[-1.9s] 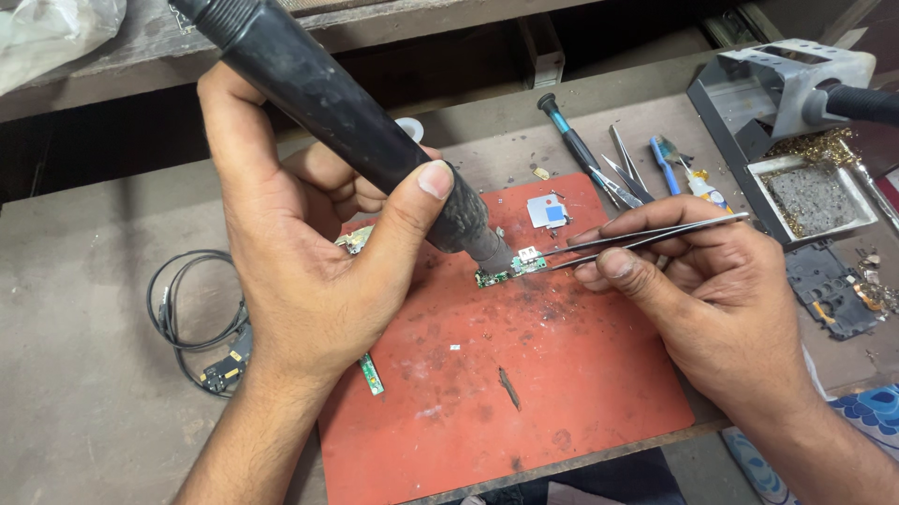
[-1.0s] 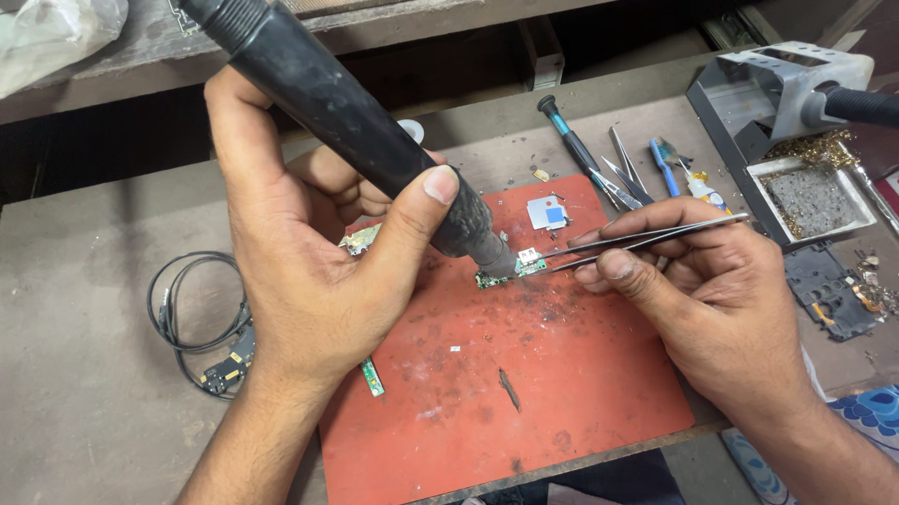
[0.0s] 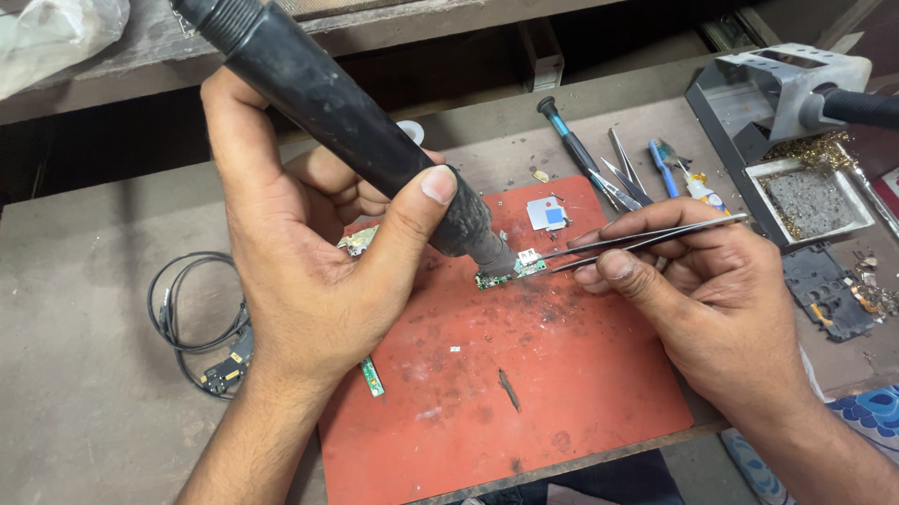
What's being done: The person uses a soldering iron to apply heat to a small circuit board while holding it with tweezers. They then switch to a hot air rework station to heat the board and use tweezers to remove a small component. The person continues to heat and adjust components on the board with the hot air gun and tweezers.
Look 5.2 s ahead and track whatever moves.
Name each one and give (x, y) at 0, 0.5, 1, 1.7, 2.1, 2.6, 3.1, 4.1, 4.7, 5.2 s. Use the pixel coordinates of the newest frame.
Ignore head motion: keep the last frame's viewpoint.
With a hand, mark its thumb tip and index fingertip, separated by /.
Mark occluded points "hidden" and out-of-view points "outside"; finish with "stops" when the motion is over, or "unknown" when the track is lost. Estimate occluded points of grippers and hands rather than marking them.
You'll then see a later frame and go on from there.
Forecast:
black hot air gun handpiece: (362, 130) (365, 132) (357, 130) (359, 129) (360, 130) (360, 129) (341, 121) (338, 118) (340, 119) (343, 127)
long metal tweezers: (642, 238) (641, 240) (641, 239) (631, 244) (630, 243) (632, 244) (631, 252) (626, 247) (638, 238) (646, 253)
left hand: (434, 176)/(305, 63) (438, 174)/(303, 61) (432, 170)/(292, 57) (434, 169)/(293, 55) (433, 173)/(293, 58) (434, 172)/(293, 58) (420, 160)/(264, 44) (415, 158)/(260, 45) (419, 156)/(257, 36) (419, 157)/(270, 50)
right hand: (616, 258)/(612, 229) (615, 257)/(612, 228) (614, 257)/(611, 229) (607, 261)/(604, 236) (607, 260)/(603, 238) (605, 259)/(602, 241) (599, 275)/(597, 249) (607, 261)/(598, 234) (611, 249)/(605, 234) (617, 268)/(615, 245)

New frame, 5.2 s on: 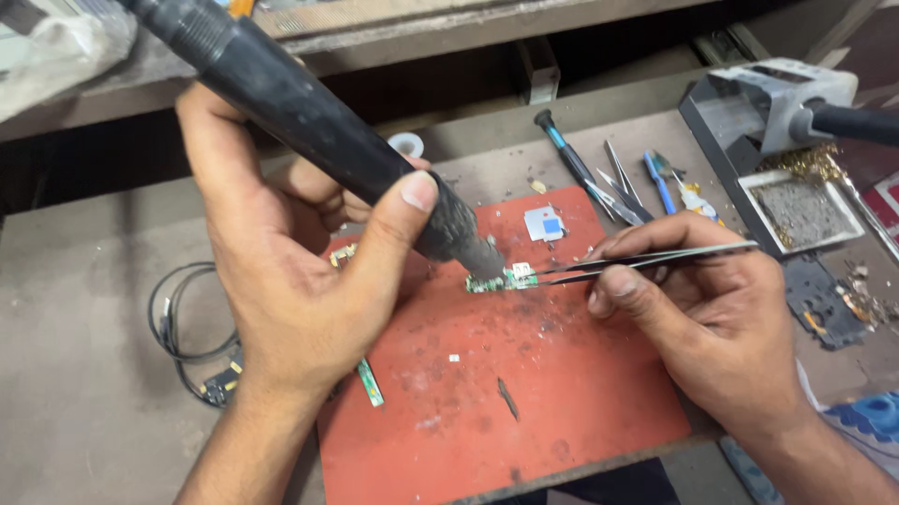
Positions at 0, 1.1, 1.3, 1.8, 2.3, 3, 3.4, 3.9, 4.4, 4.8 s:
black hot air gun handpiece: (340, 140) (360, 163) (363, 163) (360, 159) (358, 155) (358, 155) (361, 156) (363, 155) (352, 151) (356, 152)
long metal tweezers: (638, 261) (621, 264) stops
left hand: (414, 169)/(269, 66) (415, 179)/(265, 70) (422, 178)/(281, 74) (423, 178)/(282, 71) (420, 176)/(272, 65) (422, 180)/(279, 73) (427, 177)/(283, 73) (428, 176)/(285, 73) (411, 180)/(268, 85) (411, 179)/(268, 77)
right hand: (610, 276)/(608, 253) (596, 279)/(593, 253) stops

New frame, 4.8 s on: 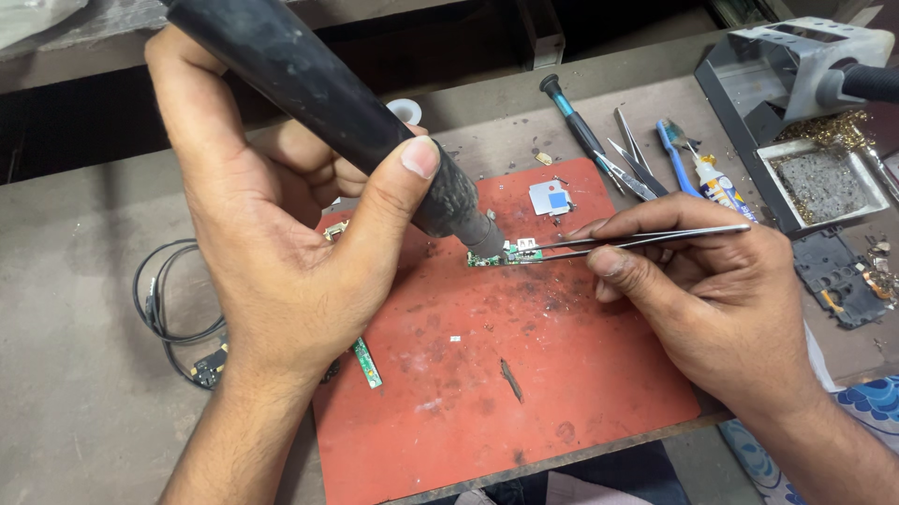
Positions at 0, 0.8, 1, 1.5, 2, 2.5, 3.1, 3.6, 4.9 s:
long metal tweezers: (627, 241) (626, 242) (625, 243) (625, 243) (627, 243) (654, 236) (659, 219) (648, 213) (634, 235)
tiny dark electronic component: hidden hidden hidden hidden (511, 254) (543, 243) (538, 212) (525, 211) (525, 211)
left hand: (409, 146)/(250, 30) (411, 142)/(243, 26) (413, 136)/(243, 26) (406, 148)/(244, 31) (409, 147)/(250, 39) (400, 139)/(234, 29) (399, 143)/(230, 31) (408, 139)/(236, 23) (405, 140)/(232, 43)
right hand: (605, 257)/(601, 237) (603, 258)/(600, 238) (602, 258)/(599, 239) (603, 258)/(600, 238) (604, 258)/(601, 238) (617, 246)/(616, 225) (627, 228)/(628, 207) (619, 224)/(618, 199) (605, 251)/(600, 219)

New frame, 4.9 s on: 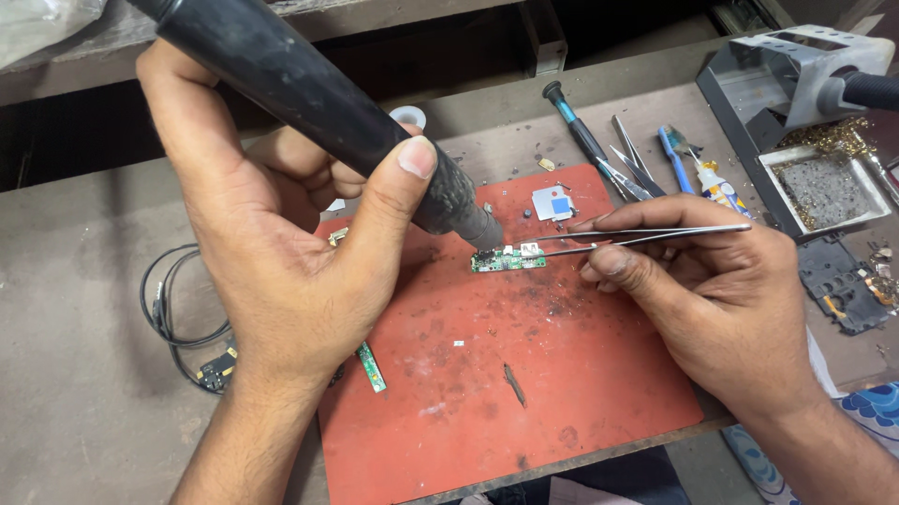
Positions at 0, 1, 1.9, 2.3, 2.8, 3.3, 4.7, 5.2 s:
black hot air gun handpiece: (343, 116) (351, 118) (356, 120) (354, 119) (352, 119) (354, 119) (365, 126) (363, 124)
left hand: (408, 144)/(240, 49) (409, 148)/(240, 33) (419, 151)/(251, 30) (415, 148)/(249, 33) (414, 149)/(243, 30) (424, 148)/(257, 40) (438, 161)/(281, 57) (437, 157)/(281, 66)

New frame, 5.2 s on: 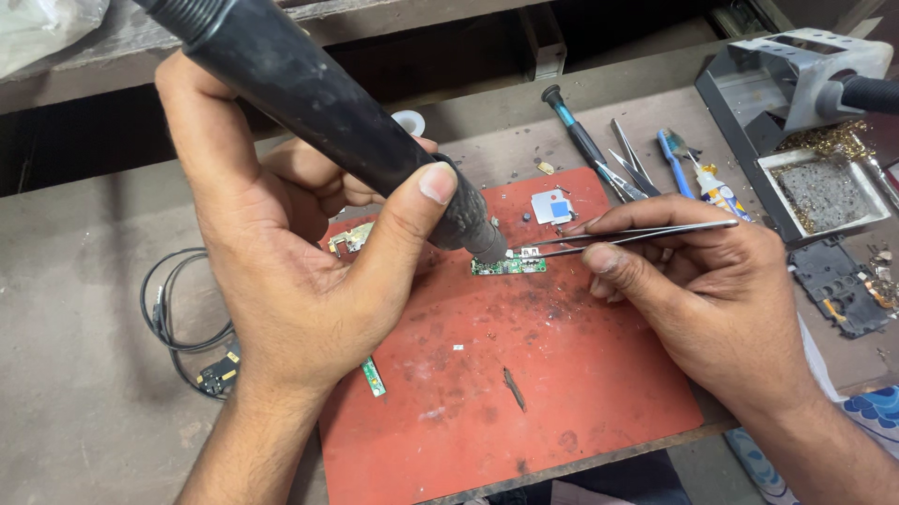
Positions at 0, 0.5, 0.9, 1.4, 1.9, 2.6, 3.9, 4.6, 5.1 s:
black hot air gun handpiece: (362, 130) (352, 124) (339, 123) (337, 121) (338, 120) (338, 123) (347, 124) (358, 126) (350, 125)
left hand: (436, 163)/(281, 73) (422, 154)/(260, 63) (409, 150)/(239, 50) (407, 142)/(240, 41) (401, 147)/(238, 45) (402, 139)/(232, 32) (406, 153)/(250, 59) (429, 160)/(268, 54) (412, 153)/(243, 39)

